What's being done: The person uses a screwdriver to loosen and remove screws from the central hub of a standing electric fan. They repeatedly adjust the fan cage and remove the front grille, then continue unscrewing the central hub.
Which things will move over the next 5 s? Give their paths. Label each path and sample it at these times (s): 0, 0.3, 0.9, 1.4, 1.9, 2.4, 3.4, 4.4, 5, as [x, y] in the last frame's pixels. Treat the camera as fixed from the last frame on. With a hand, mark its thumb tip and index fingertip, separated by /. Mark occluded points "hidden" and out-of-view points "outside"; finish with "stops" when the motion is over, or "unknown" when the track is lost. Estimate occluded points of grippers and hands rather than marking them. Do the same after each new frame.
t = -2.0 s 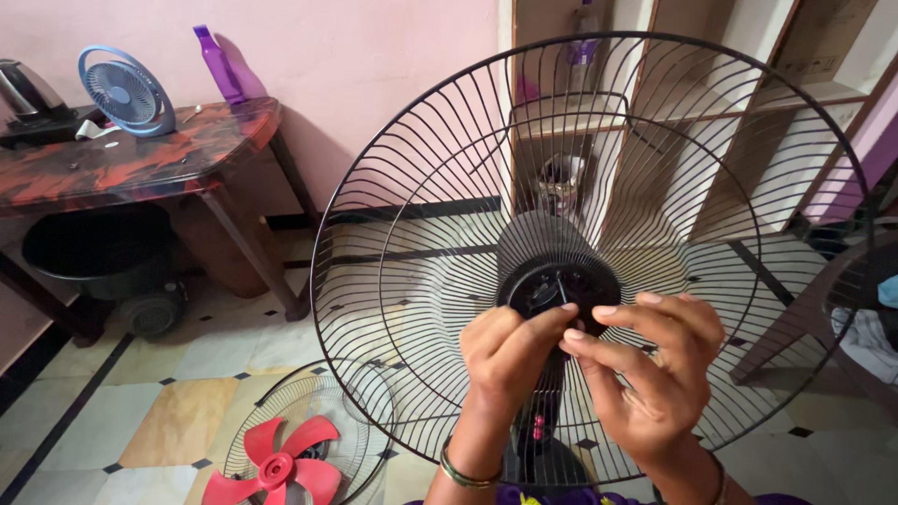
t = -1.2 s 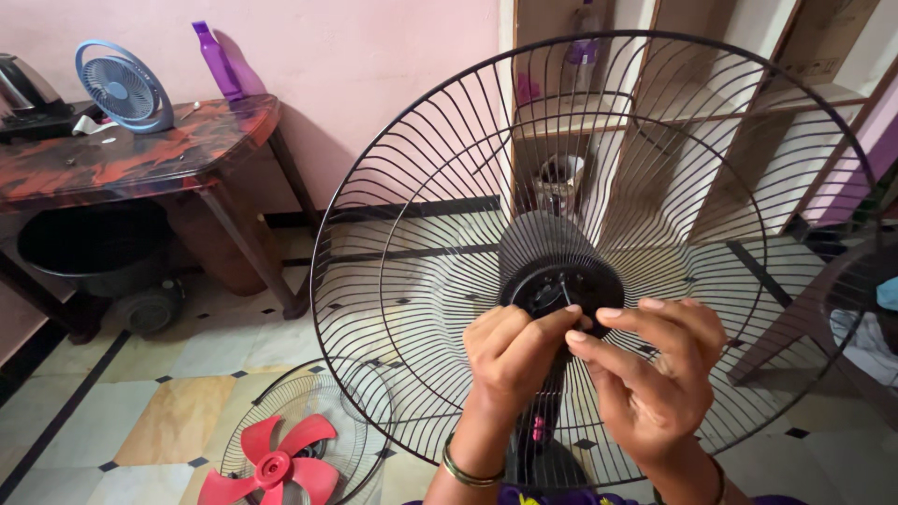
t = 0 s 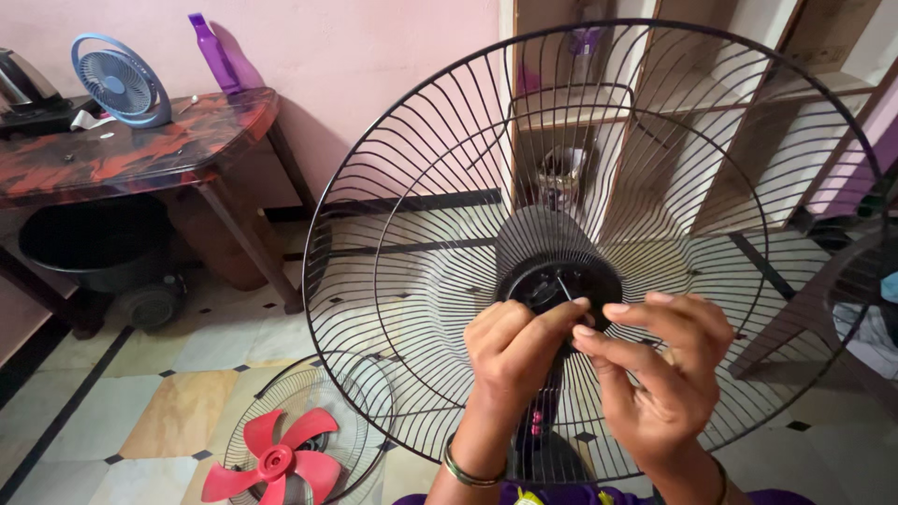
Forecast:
small black screwdriver: [577, 318] [577, 327] [573, 312] [577, 322] [585, 338] [591, 334] [604, 314] [599, 311] [608, 287]
black standing fan with wire cage: [570, 261] [570, 264] [572, 260] [571, 262] [565, 290] [564, 277] [556, 260] stops
left hand: [572, 319]/[573, 301] [584, 319]/[570, 313] [578, 315]/[575, 304] [567, 311]/[557, 319] [568, 329]/[534, 296] [578, 312]/[541, 272] [583, 305]/[535, 240] stops
right hand: [576, 343]/[584, 340] [568, 352]/[607, 343] [574, 349]/[569, 337] [567, 355]/[587, 348] [583, 363]/[610, 355] [585, 358]/[623, 356] [611, 324]/[654, 329] [598, 332]/[650, 317] [632, 297]/[662, 284]

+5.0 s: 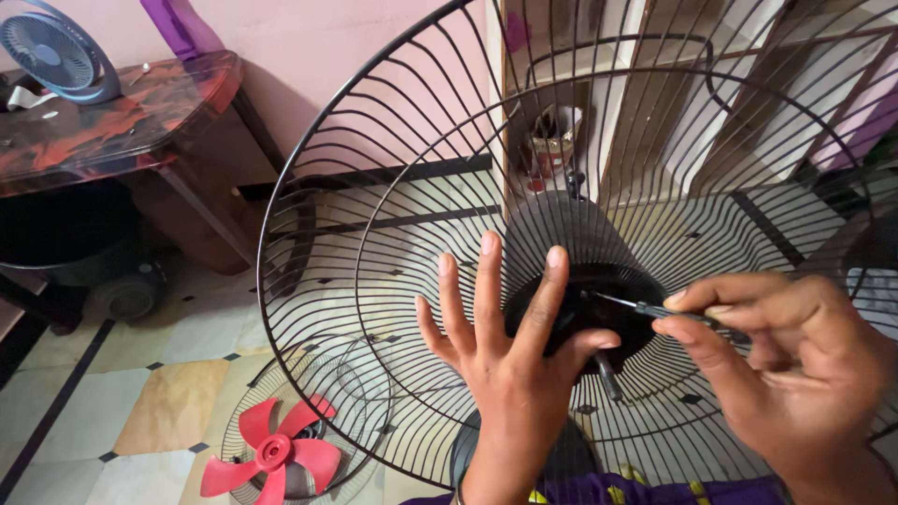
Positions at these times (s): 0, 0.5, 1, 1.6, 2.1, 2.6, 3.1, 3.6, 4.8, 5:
small black screwdriver: [654, 310] [658, 347] [703, 393] [690, 332] [752, 311] [793, 253] [694, 260] [665, 301] [621, 298] hidden
black standing fan with wire cage: [584, 278] [592, 278] [606, 282] [611, 283] [610, 308] [655, 317] [625, 292] [606, 286] [598, 291] [606, 289]
left hand: [620, 330]/[559, 255] [627, 343]/[562, 266] [634, 354]/[551, 269] [636, 332]/[569, 250] [589, 354]/[560, 303] [620, 219]/[612, 131] outside [461, 7]/outside [587, 43]/outside [602, 130]/[582, 30]
right hand: [687, 325]/[731, 310] [686, 381]/[739, 374] [714, 428]/[737, 392] [729, 363]/[760, 348] [786, 342]/[804, 321] [835, 261]/[803, 258] [732, 260]/[729, 238] [707, 325]/[711, 297] [684, 336]/[662, 299] [661, 330]/[641, 295]

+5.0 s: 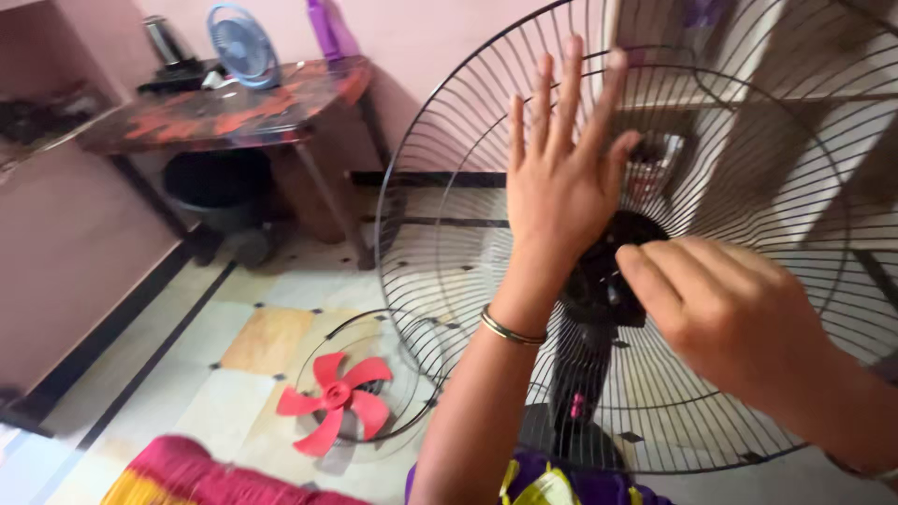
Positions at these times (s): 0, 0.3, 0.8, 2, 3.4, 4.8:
small black screwdriver: hidden hidden hidden [629, 292] [652, 251] [674, 271]
black standing fan with wire cage: [620, 250] [614, 250] [614, 252] [617, 254] [601, 199] [614, 241]
left hand: [635, 130]/[624, 57] [604, 234]/[598, 175] [630, 298]/[623, 260] [624, 270]/[616, 278] [666, 254]/[661, 249] [644, 273]/[614, 288]
right hand: [653, 280]/[641, 250] [646, 268]/[641, 250] [654, 274]/[642, 256] [633, 308]/[639, 277] [778, 129]/[796, 99] [702, 289]/[708, 279]

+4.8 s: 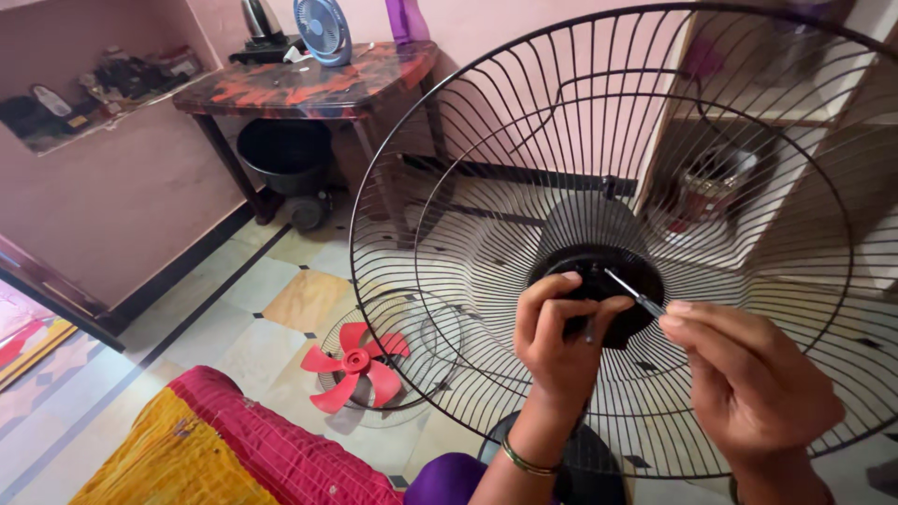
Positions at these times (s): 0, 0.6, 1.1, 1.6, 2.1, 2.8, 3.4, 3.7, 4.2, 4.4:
small black screwdriver: [645, 302] [642, 308] [598, 310] [606, 314] hidden hidden [682, 326] [687, 332] [650, 310] [647, 308]
black standing fan with wire cage: [598, 261] [600, 269] [593, 270] [587, 274] [598, 275] [602, 273] [617, 275] [621, 279] [611, 274] [612, 273]
left hand: [625, 299]/[588, 308] [625, 302]/[586, 318] [617, 300]/[578, 299] [600, 296]/[589, 291] [602, 294]/[602, 288] [611, 300]/[597, 289] [643, 301]/[585, 263] [666, 329]/[590, 244] [661, 323]/[584, 235] [661, 322]/[584, 236]
right hand: [671, 325]/[677, 316] [659, 323]/[678, 309] [595, 344]/[622, 328] [592, 324]/[624, 319] [613, 326]/[619, 305] [593, 326]/[605, 308] [702, 339]/[729, 332] [707, 343]/[728, 341] [673, 326]/[684, 317] [671, 324]/[685, 317]

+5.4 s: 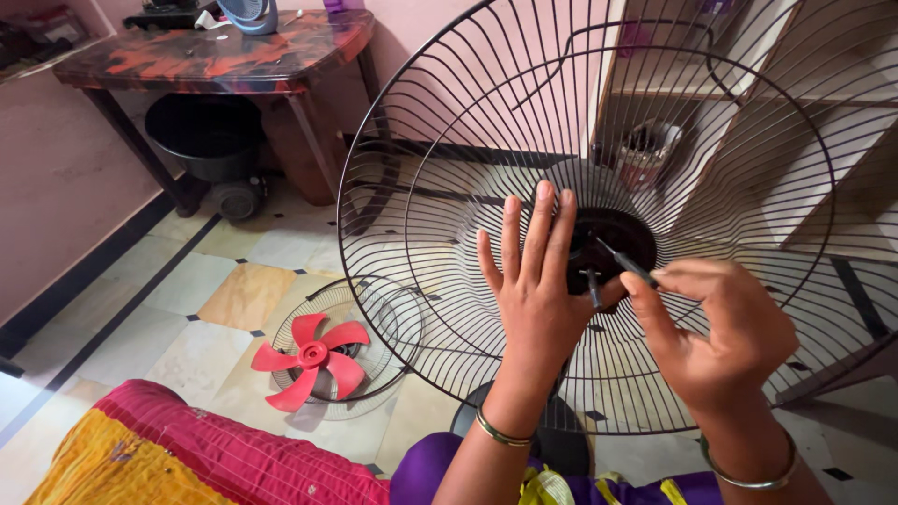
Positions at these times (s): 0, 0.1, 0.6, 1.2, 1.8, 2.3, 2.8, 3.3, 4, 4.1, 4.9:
small black screwdriver: [629, 264] [628, 264] [623, 250] [629, 265] [626, 259] [638, 293] [705, 365] [716, 291] [687, 254] [694, 253] [675, 250]
black standing fan with wire cage: [592, 233] [593, 233] [591, 234] [594, 236] [588, 228] [592, 233] [622, 293] [641, 248] [619, 233] [623, 237] [620, 209]
left hand: [630, 268]/[565, 197] [631, 268]/[565, 198] [637, 274]/[563, 199] [633, 272]/[565, 200] [632, 270]/[616, 264] [628, 284]/[630, 281] [685, 362]/[609, 277] [597, 270]/[627, 199] [578, 16]/outside outside outside
right hand: [628, 274]/[668, 277] [625, 271]/[669, 276] [624, 256]/[647, 250] [629, 278]/[655, 266] [629, 269]/[667, 275] [626, 299]/[655, 278] [727, 386]/[762, 366] [747, 309]/[767, 291] [718, 261]/[731, 243] [724, 259]/[735, 240] [688, 255]/[717, 256]

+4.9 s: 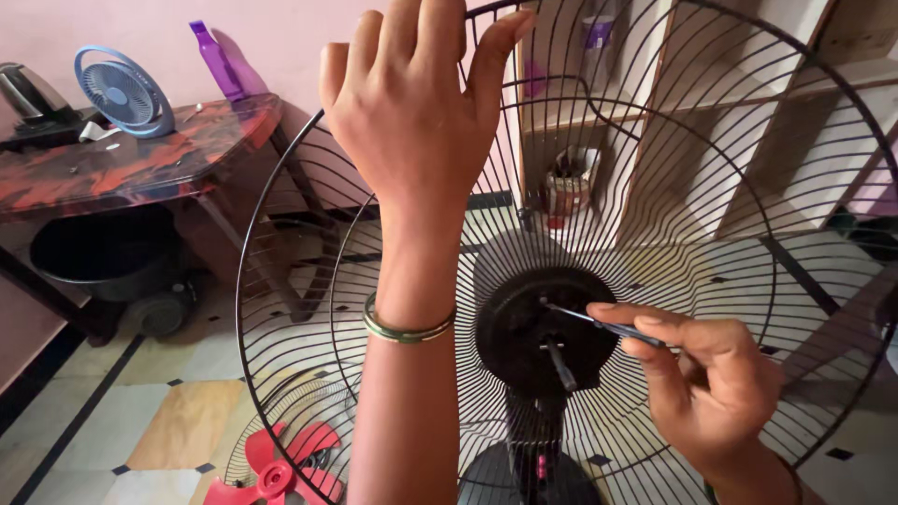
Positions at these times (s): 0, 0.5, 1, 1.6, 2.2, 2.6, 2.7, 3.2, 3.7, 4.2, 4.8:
small black screwdriver: [615, 328] [590, 329] [544, 317] [566, 317] [568, 320] [554, 315] [563, 317] [566, 312] [551, 328] [575, 321] [553, 313]
black standing fan with wire cage: [547, 311] [542, 319] [538, 326] stops
right hand: [629, 333]/[657, 329] [617, 337]/[630, 330] [573, 352]/[586, 339] [584, 331]/[592, 314] [573, 342]/[625, 336] [569, 338]/[581, 313] [576, 348]/[591, 323] [585, 329]/[617, 313] [562, 375]/[569, 344] [595, 346]/[603, 319] [575, 333]/[585, 298]

